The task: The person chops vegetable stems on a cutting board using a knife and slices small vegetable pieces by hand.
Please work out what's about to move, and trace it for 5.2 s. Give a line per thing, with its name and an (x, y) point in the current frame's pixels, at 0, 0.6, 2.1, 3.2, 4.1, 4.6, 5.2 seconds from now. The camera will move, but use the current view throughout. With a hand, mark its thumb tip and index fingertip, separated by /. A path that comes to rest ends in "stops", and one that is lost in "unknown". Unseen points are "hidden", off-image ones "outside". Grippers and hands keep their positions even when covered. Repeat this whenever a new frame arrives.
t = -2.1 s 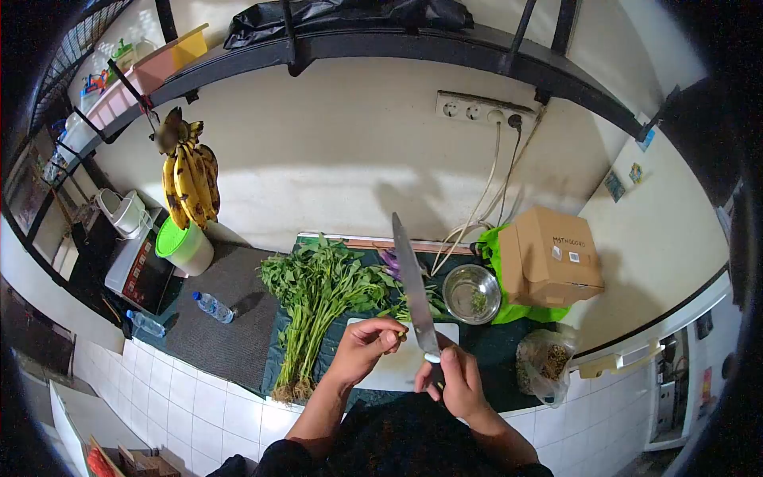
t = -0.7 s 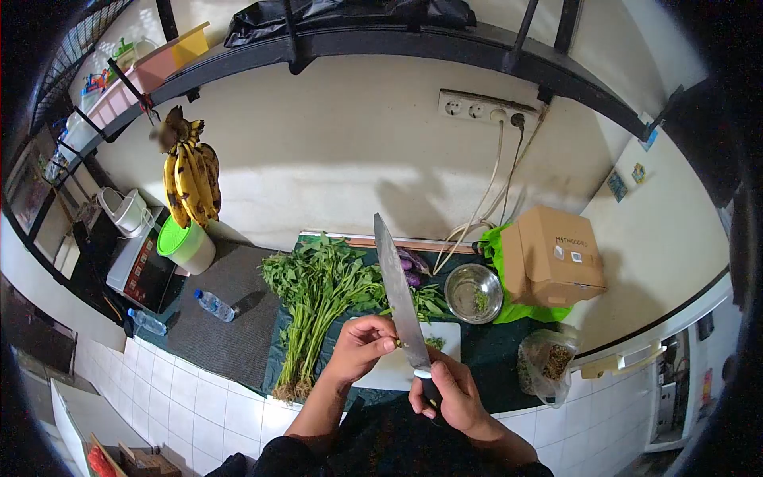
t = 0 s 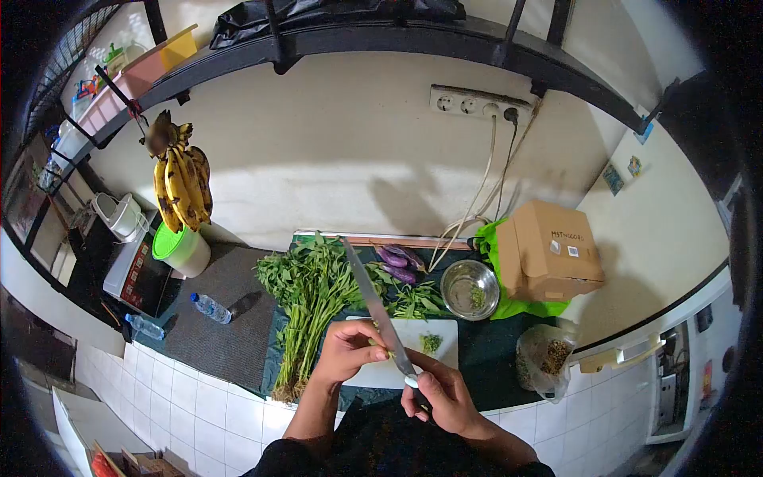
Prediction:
large kitchen knife with black handle: (381, 320) (367, 338) (365, 335) (369, 336) (368, 333) (370, 329) (433, 298)
thin green stem piece: (384, 349) (368, 350) (372, 359) (378, 355) (387, 363) (396, 359) (384, 344)
left hand: (385, 355)/(379, 342) (379, 369)/(373, 338) (370, 360)/(358, 339) (369, 352)/(359, 328) (370, 353)/(360, 334) (379, 350)/(372, 327) (373, 343)/(370, 335)
right hand: (423, 373)/(400, 350) (411, 383)/(389, 360) (405, 383)/(383, 363) (404, 381)/(385, 359) (398, 381)/(383, 355) (396, 368)/(384, 346) (445, 331)/(429, 311)

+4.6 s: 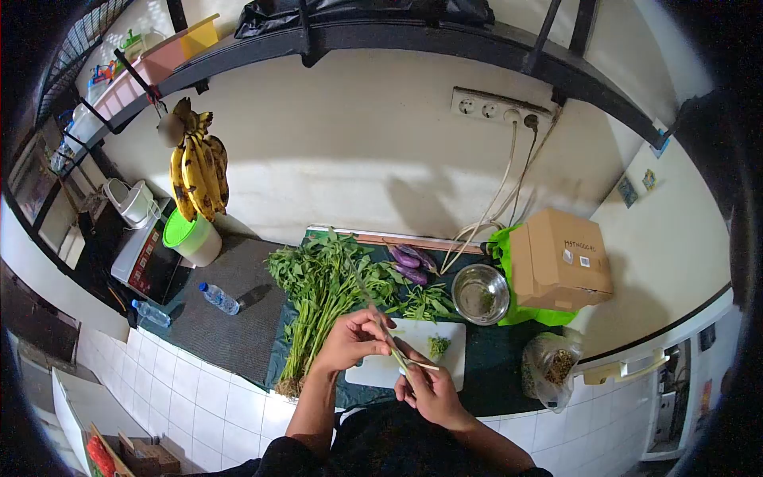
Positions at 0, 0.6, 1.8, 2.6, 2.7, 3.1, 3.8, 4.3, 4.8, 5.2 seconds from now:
large kitchen knife with black handle: (384, 329) (448, 301) (446, 278) (440, 326) (440, 334) (461, 341) (514, 314) (488, 313) (490, 325) (467, 333)
thin green stem piece: (408, 360) (393, 344) hidden hidden hidden hidden hidden hidden hidden hidden
thin green stem piece: hidden hidden hidden (410, 327) (406, 332) (430, 362) (486, 342) (462, 338) (466, 354) (449, 355)
left hand: (391, 350)/(385, 327) (382, 343)/(379, 334) (387, 338)/(381, 332) (409, 316)/(416, 315) (404, 321)/(408, 322) (427, 361)/(429, 356) (473, 347)/(477, 337) (452, 348)/(454, 339) (458, 358)/(458, 350) (449, 363)/(449, 327)
right hand: (408, 369)/(396, 346) (459, 334)/(443, 313) (459, 313)/(439, 299) (444, 362)/(431, 343) (444, 372)/(430, 353) (481, 380)/(452, 359) (530, 352)/(493, 337) (512, 357)/(468, 345) (513, 374)/(470, 366) (502, 380)/(462, 366)

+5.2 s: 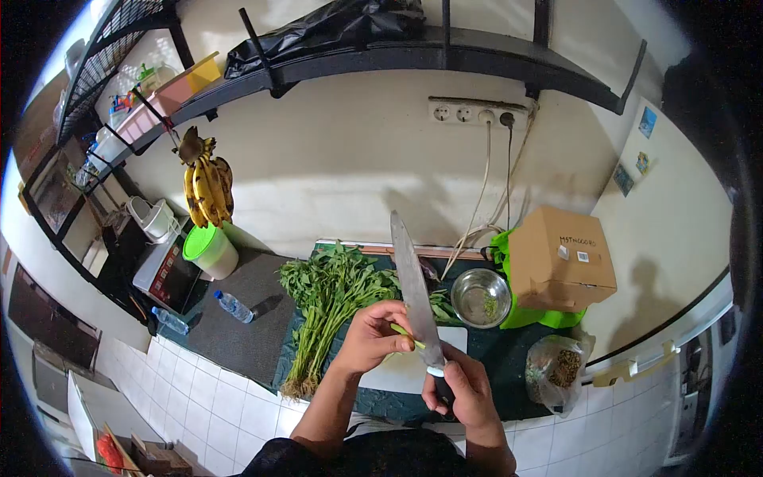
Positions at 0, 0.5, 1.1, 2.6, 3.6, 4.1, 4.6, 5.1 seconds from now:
large kitchen knife with black handle: (420, 312) (419, 313) (404, 328) (378, 337) (372, 318) (366, 297) (398, 290) (425, 290)
thin green stem piece: (407, 335) (397, 334) (391, 347) (381, 368) (383, 357) (386, 334) (390, 335) (394, 347)
left hand: (410, 345)/(408, 310) (401, 343)/(397, 318) (394, 356)/(388, 330) (376, 367)/(372, 339) (362, 348)/(360, 325) (364, 328)/(363, 311) (381, 335)/(382, 326) (388, 350)/(386, 345)
right hand: (453, 359)/(421, 347) (449, 370)/(415, 350) (438, 383)/(405, 360) (409, 395)/(389, 362) (398, 369)/(378, 345) (386, 340)/(372, 318) (413, 329)/(392, 332) (439, 324)/(420, 320)

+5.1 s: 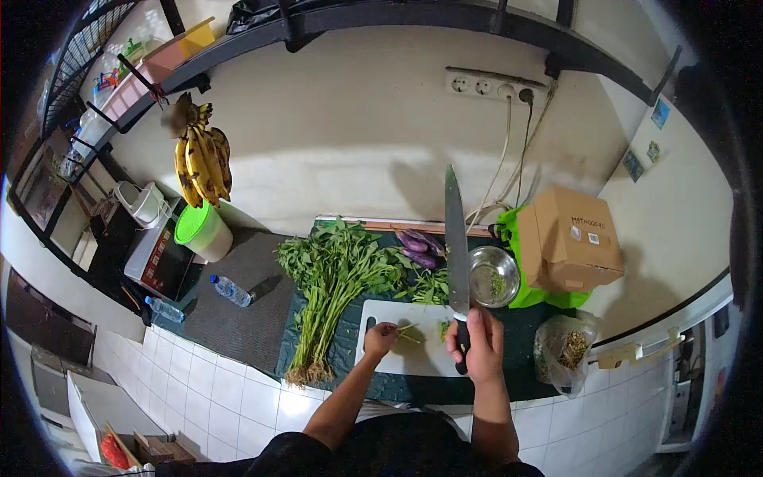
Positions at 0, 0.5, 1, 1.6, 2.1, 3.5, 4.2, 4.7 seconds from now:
large kitchen knife with black handle: (458, 272) (454, 274) (446, 279) (451, 283) (439, 358) (434, 345) stops
thin green stem piece: (404, 328) (402, 333) (409, 344) (413, 336) (418, 333) (425, 334) stops
left hand: (397, 332)/(395, 327) (381, 342)/(374, 328) (398, 349)/(400, 344) (408, 337)/(411, 327) (413, 347)/(418, 343) (422, 343)/(427, 339) stops
right hand: (476, 309)/(452, 304) (471, 302)/(451, 301) (462, 302)/(449, 315) (469, 302)/(454, 302) (442, 373)/(446, 377) (433, 368)/(438, 373) stops

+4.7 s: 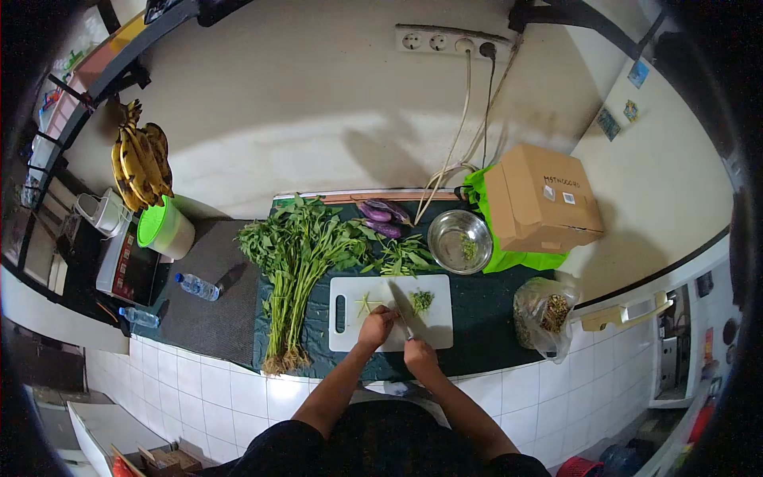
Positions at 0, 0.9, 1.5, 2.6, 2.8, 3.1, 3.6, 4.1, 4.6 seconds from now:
large kitchen knife with black handle: (404, 318) (398, 311) (398, 315) (397, 307) (396, 311) (394, 310) (395, 313) (390, 311) (393, 317)
right hand: (405, 342)/(410, 349) (403, 335)/(406, 341) (401, 340)/(405, 346) (396, 332)/(400, 336) (397, 334)/(399, 341) (395, 334)/(397, 336) (394, 333)/(399, 340) (390, 334)/(394, 342) (396, 343)/(402, 348)

